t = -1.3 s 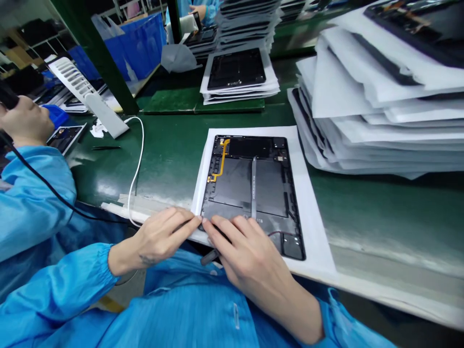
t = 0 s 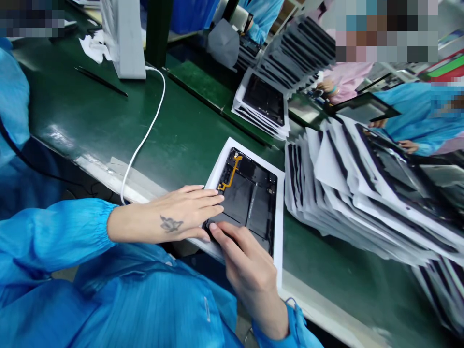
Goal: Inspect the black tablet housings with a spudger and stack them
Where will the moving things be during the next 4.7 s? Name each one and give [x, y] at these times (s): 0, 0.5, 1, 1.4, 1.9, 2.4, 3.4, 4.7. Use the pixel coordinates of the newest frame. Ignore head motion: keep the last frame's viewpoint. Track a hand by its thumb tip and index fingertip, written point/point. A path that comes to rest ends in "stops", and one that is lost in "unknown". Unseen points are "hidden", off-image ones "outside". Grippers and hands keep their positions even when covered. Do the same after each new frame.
black spudger: hidden hidden hidden hidden [240, 308] [268, 329] [252, 261] [285, 289]
left hand: [210, 235]/[228, 213] [209, 234]/[227, 216] [207, 234]/[225, 216] [190, 222]/[211, 209] [194, 226]/[210, 225] [201, 234]/[214, 228] [202, 231]/[212, 225] [213, 188]/[232, 167]
right hand: [227, 240]/[208, 227] [224, 238]/[209, 231] [215, 235]/[210, 235] [276, 255]/[291, 231] [219, 261]/[219, 253] [241, 267]/[239, 256] [229, 240]/[219, 241] [254, 258]/[245, 255]

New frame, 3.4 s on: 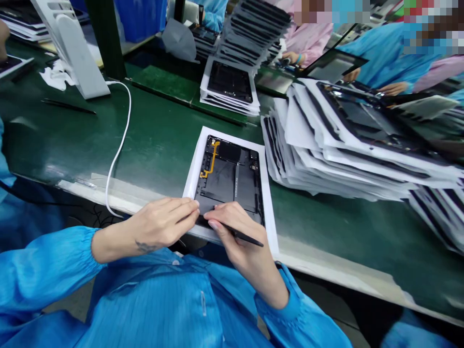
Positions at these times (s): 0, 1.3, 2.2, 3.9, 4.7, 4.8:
black spudger: [236, 233] [271, 250] [267, 267] hidden hidden hidden
black tablet housing on white sheet: [231, 181] [231, 181] [231, 181] [240, 75] [236, 74] [236, 74]
black tablet housing on white sheet: [368, 118] [368, 118] [368, 118] [368, 118] [388, 104] [405, 89]
left hand: [188, 219]/[198, 212] [190, 178]/[204, 155] [194, 211]/[213, 208] [246, 61]/[242, 50] [382, 120]/[361, 132] [407, 88]/[368, 108]
right hand: [213, 220]/[204, 224] [241, 231]/[231, 230] [235, 239]/[225, 235] unknown

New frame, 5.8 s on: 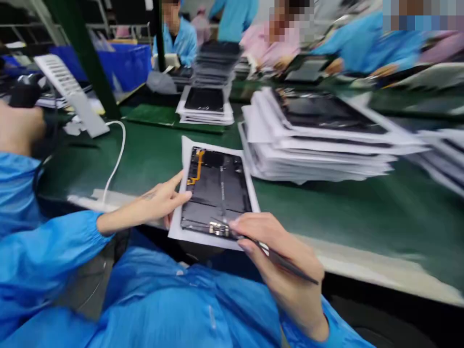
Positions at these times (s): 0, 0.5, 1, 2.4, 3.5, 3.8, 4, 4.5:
black spudger: [279, 260] [224, 264] [239, 259] [232, 268] [197, 243] [196, 244] [191, 249] [186, 248]
left hand: [189, 194]/[190, 178] [179, 231]/[183, 227] [181, 224]/[183, 227] [177, 220]/[184, 224] [183, 215]/[186, 216] [178, 211]/[181, 214] [175, 215]/[179, 216] [168, 219]/[177, 212]
right hand: [237, 237]/[229, 230] [201, 242]/[190, 237] [213, 237]/[201, 230] [208, 240]/[195, 230] [192, 219]/[185, 224] [193, 222]/[186, 212] [192, 226]/[183, 217] [188, 227]/[180, 218]

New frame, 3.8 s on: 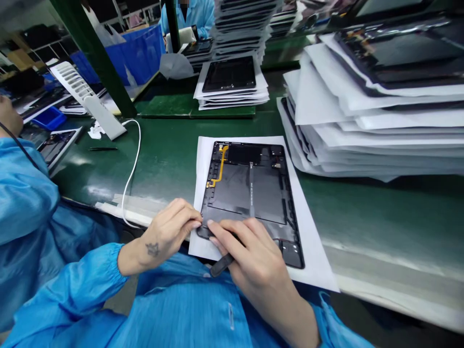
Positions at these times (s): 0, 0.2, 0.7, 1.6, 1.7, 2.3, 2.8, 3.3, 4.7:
black spudger: [221, 265] [215, 269] [210, 266] hidden hidden hidden hidden hidden [281, 332]
left hand: [199, 221]/[202, 223] [196, 224]/[200, 224] [187, 228]/[197, 221] [204, 239]/[215, 214] [204, 241]/[216, 211] [206, 239]/[212, 208] [207, 237]/[213, 211] [204, 235]/[212, 209] [199, 239]/[210, 227]
right hand: [217, 236]/[208, 223] [216, 240]/[205, 228] [210, 241]/[202, 228] [225, 240]/[204, 227] [227, 239]/[202, 225] [224, 231]/[206, 226] [207, 233]/[205, 230] [205, 236]/[210, 236] [249, 265]/[231, 251]

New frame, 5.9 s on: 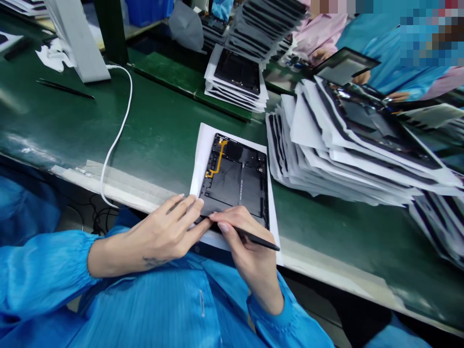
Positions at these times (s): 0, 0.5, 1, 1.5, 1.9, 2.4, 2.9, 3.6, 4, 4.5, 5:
black spudger: [248, 235] [268, 241] [273, 260] [272, 288] [293, 283] [322, 274] [354, 264] hidden hidden [419, 341] [255, 259]
black tablet housing on white sheet: [236, 181] [236, 181] [236, 181] [236, 181] [233, 190] [243, 66] [251, 62] [242, 66] stops
black tablet housing on white sheet: [373, 122] [373, 122] [373, 122] [373, 122] [373, 122] [373, 122] [373, 122] [386, 112] [395, 91] [240, 185] [234, 187]
left hand: [196, 232]/[210, 216] [189, 224]/[201, 218] [206, 227]/[214, 220] [207, 232]/[220, 224] [216, 164]/[205, 144] [262, 19]/[252, 18] [283, 54]/[282, 40] [356, 85]/[338, 101] [456, 70]/[418, 86] [234, 188]/[220, 177] [211, 203]/[208, 201]
right hand: [220, 219]/[209, 220] [233, 224]/[224, 227] [244, 236]/[234, 234] [238, 251]/[227, 245] [258, 248]/[250, 242] unknown

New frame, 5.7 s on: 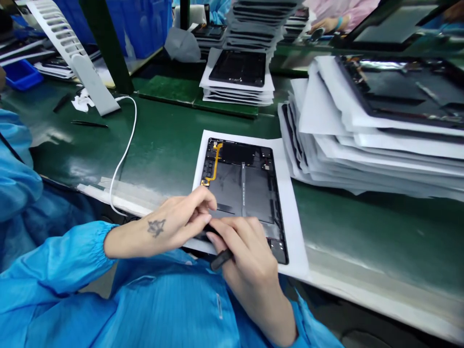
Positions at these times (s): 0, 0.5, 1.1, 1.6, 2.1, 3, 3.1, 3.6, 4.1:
black spudger: [221, 259] [215, 247] [212, 267] [201, 263] [201, 265] hidden hidden hidden hidden
left hand: [210, 216]/[211, 214] [198, 217]/[202, 216] [190, 221]/[193, 223] [189, 221]/[192, 219] [177, 233]/[192, 219] [200, 230]/[209, 204] stops
right hand: [217, 232]/[205, 224] [211, 223]/[205, 229] [205, 233]/[196, 222] [200, 233]/[194, 221] [196, 244]/[194, 222] [213, 229]/[194, 222] [212, 229]/[192, 222] [216, 233]/[193, 221] [199, 231]/[197, 226]

